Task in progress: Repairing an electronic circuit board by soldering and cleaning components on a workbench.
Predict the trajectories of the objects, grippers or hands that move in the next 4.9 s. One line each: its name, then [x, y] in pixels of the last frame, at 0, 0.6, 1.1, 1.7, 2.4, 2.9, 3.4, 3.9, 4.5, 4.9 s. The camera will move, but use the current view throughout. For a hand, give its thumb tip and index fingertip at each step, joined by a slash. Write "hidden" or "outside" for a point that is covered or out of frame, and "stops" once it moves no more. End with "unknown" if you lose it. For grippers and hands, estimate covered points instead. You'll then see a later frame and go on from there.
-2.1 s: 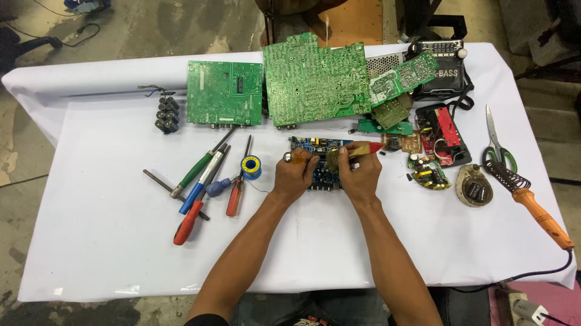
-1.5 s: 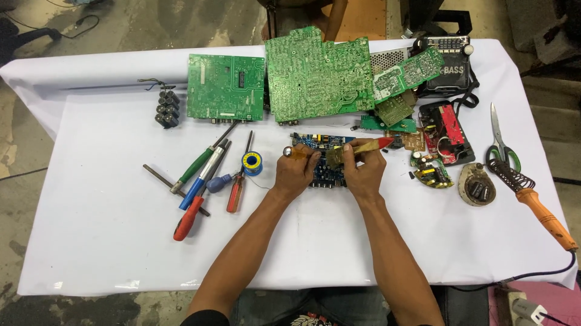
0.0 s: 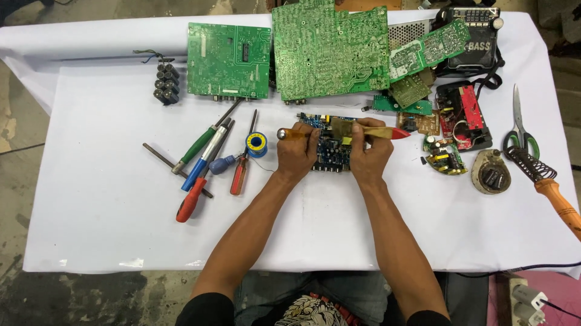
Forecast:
wooden paintbrush with red tip: [370, 131] [348, 133] [350, 129] [353, 131] [351, 129] [351, 131] [347, 131] [349, 130] [344, 130] [343, 138]
amber-handled screwdriver with metal cap: [293, 134] [294, 130] [298, 133] [297, 136] [296, 132] [297, 132] [296, 131] [297, 134] [292, 130] [292, 120]
left hand: [317, 129]/[315, 139] [317, 127]/[313, 133] [319, 127]/[315, 135] [317, 127]/[314, 134] [318, 127]/[314, 135] [318, 127]/[314, 135] [318, 127]/[314, 135] [318, 127]/[315, 135] [313, 126]/[309, 135] [309, 124]/[305, 130]
right hand: [358, 125]/[359, 122] [339, 132]/[339, 127] [345, 129]/[348, 123] [342, 129]/[345, 124] [345, 129]/[347, 125] [340, 130]/[343, 127] [339, 131]/[342, 127] [339, 130]/[340, 126] [335, 130]/[337, 126] [333, 136]/[335, 135]

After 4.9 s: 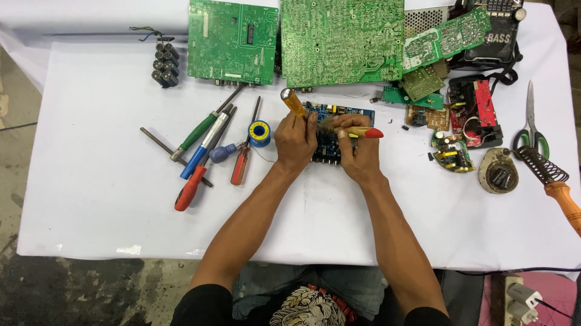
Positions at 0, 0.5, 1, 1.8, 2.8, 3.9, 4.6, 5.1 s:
wooden paintbrush with red tip: [351, 130] [350, 132] [356, 129] [388, 122] [371, 128] [367, 131] [367, 131] [359, 131]
amber-handled screwdriver with metal cap: [298, 109] [305, 114] [307, 114] [296, 122] [311, 126] [322, 130] [320, 124] [305, 124]
left hand: [315, 114]/[310, 120] [321, 118]/[315, 125] [323, 120]/[316, 127] [324, 119]/[321, 128] [334, 131]/[327, 138] [338, 139]/[325, 148] [335, 137]/[325, 146] [330, 125]/[317, 139]
right hand: [341, 127]/[342, 126] [334, 129]/[341, 128] [340, 125]/[344, 124] [381, 116]/[373, 119] [353, 130]/[358, 129] [351, 133]/[356, 135] [353, 133]/[357, 135] [344, 128]/[345, 132]

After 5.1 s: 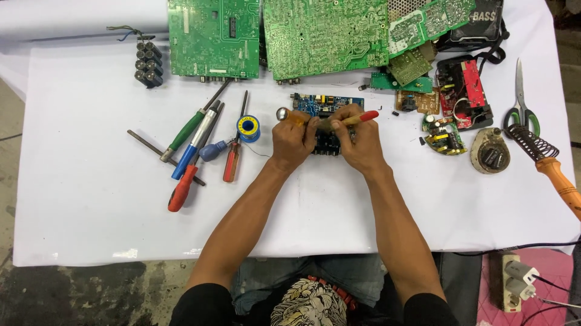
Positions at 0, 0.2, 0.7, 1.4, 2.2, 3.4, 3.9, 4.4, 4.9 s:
left hand: [319, 117]/[308, 132] [318, 115]/[309, 127] [316, 114]/[308, 124] stops
right hand: [334, 119]/[334, 123] [334, 118]/[334, 121] [335, 116]/[336, 119] [333, 117]/[338, 114] [336, 118]/[344, 114] stops

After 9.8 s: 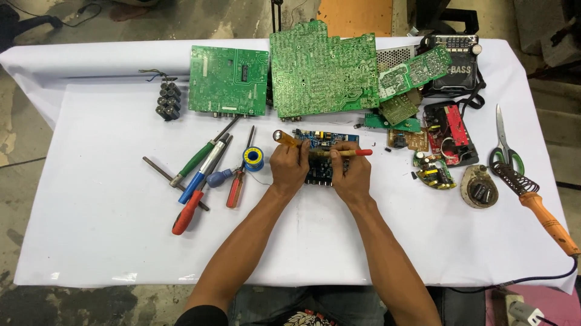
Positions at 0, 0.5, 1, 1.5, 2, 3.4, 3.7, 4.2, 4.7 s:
right hand: [335, 149]/[335, 149] [334, 151]/[335, 150] [340, 145]/[337, 148] [341, 147]/[339, 148] [333, 146]/[336, 140] [336, 145]/[339, 139] stops

